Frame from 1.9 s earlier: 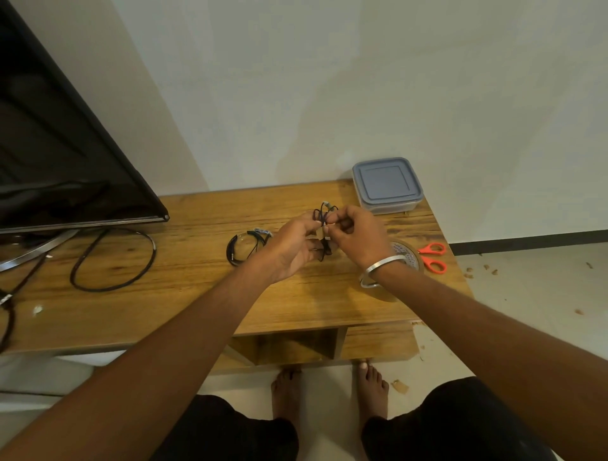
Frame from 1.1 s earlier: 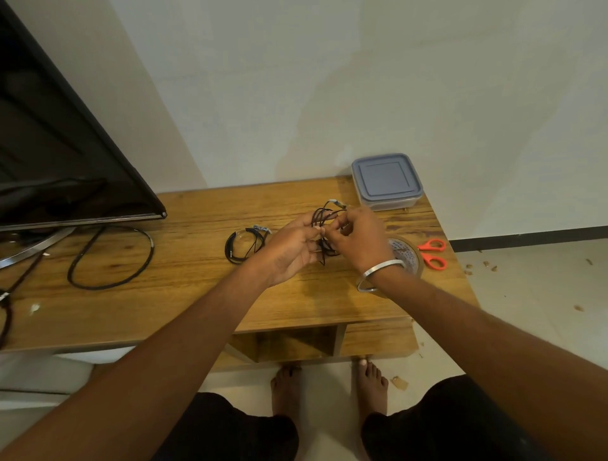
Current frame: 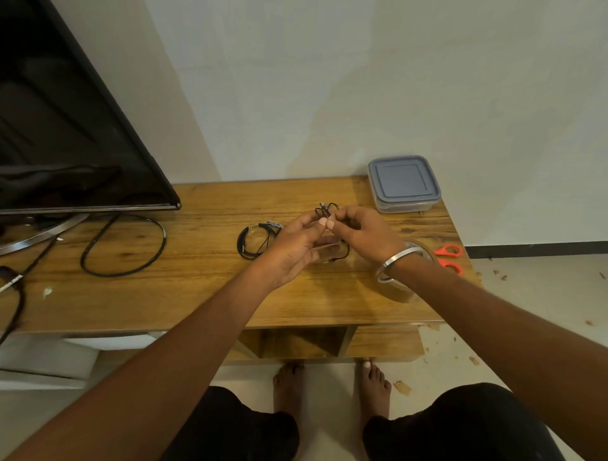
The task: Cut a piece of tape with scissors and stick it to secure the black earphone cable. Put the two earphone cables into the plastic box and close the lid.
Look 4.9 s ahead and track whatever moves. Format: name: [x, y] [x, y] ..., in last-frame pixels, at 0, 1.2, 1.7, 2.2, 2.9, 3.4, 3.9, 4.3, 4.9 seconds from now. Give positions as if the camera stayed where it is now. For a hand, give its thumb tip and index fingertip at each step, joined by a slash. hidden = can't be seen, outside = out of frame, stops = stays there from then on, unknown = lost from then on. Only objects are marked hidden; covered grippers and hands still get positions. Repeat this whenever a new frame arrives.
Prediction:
black earphones with yellow earbuds: [330, 228] [321, 232] [318, 231] [323, 230] [321, 220] [293, 228] stops
clear plastic box: [404, 197] [404, 197] [404, 197] [404, 197] [404, 197] [404, 197] [397, 193] [366, 216] [327, 248]
blue-grey box lid: [404, 180] [404, 180] [404, 180] [404, 180] [404, 180] [404, 180] [399, 178] [367, 201] [326, 235]
left hand: [328, 224]/[336, 217] [305, 222]/[304, 218] [300, 219]/[297, 206] [323, 247]/[318, 233] [323, 224]/[320, 211] [370, 191]/[368, 191] [364, 200]/[368, 201] [330, 226]/[338, 227] [292, 262]/[294, 258]
right hand: [326, 222]/[324, 224] [328, 218]/[325, 227] [322, 217]/[331, 212] [334, 247]/[344, 225] [364, 208]/[360, 205] [439, 189]/[438, 181] [429, 193]/[436, 192] [399, 212]/[403, 218] [362, 241]/[372, 236]

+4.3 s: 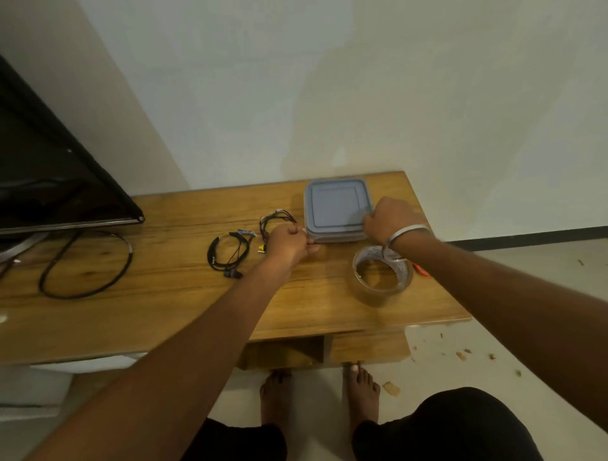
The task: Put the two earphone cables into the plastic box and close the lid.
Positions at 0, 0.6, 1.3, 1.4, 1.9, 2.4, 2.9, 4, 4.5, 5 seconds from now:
black earphones with yellow earbuds: [275, 223] [275, 223] [275, 223] [275, 223] [275, 223] [275, 223] [275, 223] [267, 251] [271, 251] [252, 244]
coiled black earphones: [229, 252] [229, 252] [229, 252] [229, 252] [229, 252] [229, 252] [230, 243] [227, 256] [218, 255] [205, 257]
clear plastic box: [338, 220] [299, 255] [308, 248] [308, 248] [316, 245] [312, 240] [315, 244] stops
blue-grey box lid: [338, 204] [298, 242] [304, 234] [305, 234] [311, 231] [313, 184] [382, 201] [349, 203] stops
left hand: [303, 232]/[311, 233] [264, 272]/[266, 267] [271, 268]/[280, 269] [271, 269]/[281, 271] [279, 263]/[288, 268] [279, 266]/[279, 262] [234, 246]/[238, 241] [198, 244]/[198, 240] [187, 243]/[189, 239] [178, 247]/[179, 238]
right hand: [371, 214]/[376, 220] [334, 247]/[344, 241] [280, 274]/[282, 255] [277, 272]/[281, 252] [280, 266]/[290, 249] [328, 181]/[332, 181] [421, 192]/[432, 194] [253, 228]/[241, 222] [257, 231]/[254, 224] [232, 219]/[228, 226]

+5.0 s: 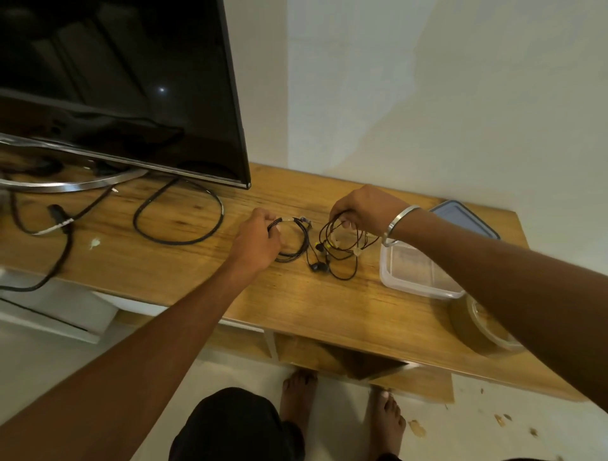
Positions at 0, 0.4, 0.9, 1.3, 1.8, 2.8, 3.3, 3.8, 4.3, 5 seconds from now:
black earphones with yellow earbuds: [342, 241] [356, 218] [474, 167] [497, 207] [429, 259] [472, 278] stops
coiled black earphones: [291, 240] [293, 237] [332, 203] [399, 180] [443, 194] [486, 265] [487, 274] stops
clear plastic box: [418, 268] [418, 268] [418, 268] [418, 268] [418, 268] [418, 268] [426, 263] [426, 261] [409, 257] [390, 259]
blue-grey box lid: [462, 222] [462, 222] [462, 222] [462, 222] [462, 222] [462, 222] [461, 228] [459, 228] [466, 206] [462, 186]
left hand: [276, 223]/[276, 214] [279, 217]/[285, 217] [306, 176]/[310, 176] [349, 155]/[356, 156] [379, 171]/[387, 172] [412, 232]/[416, 233] [396, 249]/[397, 245] [387, 241]/[393, 219] [372, 235]/[363, 223] [355, 241]/[345, 234]
right hand: [341, 211]/[330, 217] [356, 183]/[342, 189] [462, 135]/[440, 135] [490, 178]/[471, 181] [429, 242]/[419, 237] [508, 231]/[493, 220] [487, 253]/[474, 249] [460, 255]/[464, 249] [475, 235]/[481, 220] [516, 201]/[509, 203]

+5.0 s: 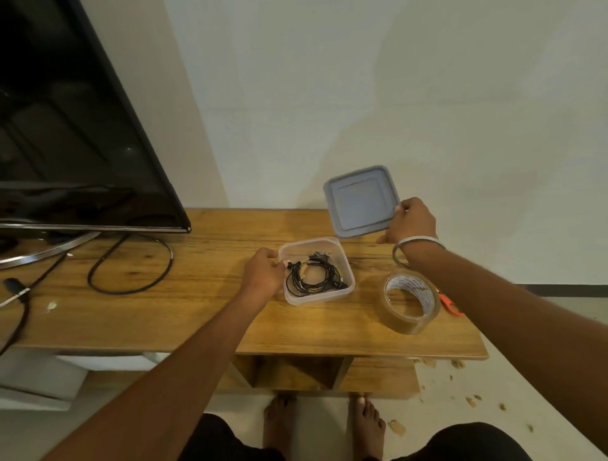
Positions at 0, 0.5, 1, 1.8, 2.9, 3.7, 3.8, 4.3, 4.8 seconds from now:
clear plastic box: [315, 271] [317, 282] [316, 282] [317, 282] [354, 249] [393, 234] stops
blue-grey box lid: [362, 201] [318, 258] [313, 266] [315, 269] [354, 236] [394, 223] stops
roll of brown tape: [409, 301] [409, 301] [409, 301] [409, 301] [409, 301] [409, 301] [409, 301] [405, 301] [347, 283]
orange-handled scissors: [449, 304] [449, 304] [449, 304] [449, 304] [449, 304] [449, 304] [449, 304] [449, 297] [384, 302]
left hand: [285, 261]/[278, 256] [278, 270]/[278, 253] [285, 267]/[285, 254] [286, 271]/[284, 245] [329, 253]/[322, 235] [369, 236]/[355, 222] [366, 237]/[349, 223] [398, 294]/[386, 288] [334, 279]/[330, 277]
right hand: [399, 206]/[398, 208] [358, 256]/[352, 263] [352, 269]/[353, 278] [347, 271]/[348, 276] [384, 238]/[384, 245] [431, 230]/[426, 236] [436, 231]/[431, 238] [433, 293]/[434, 278] [380, 295]/[385, 287]

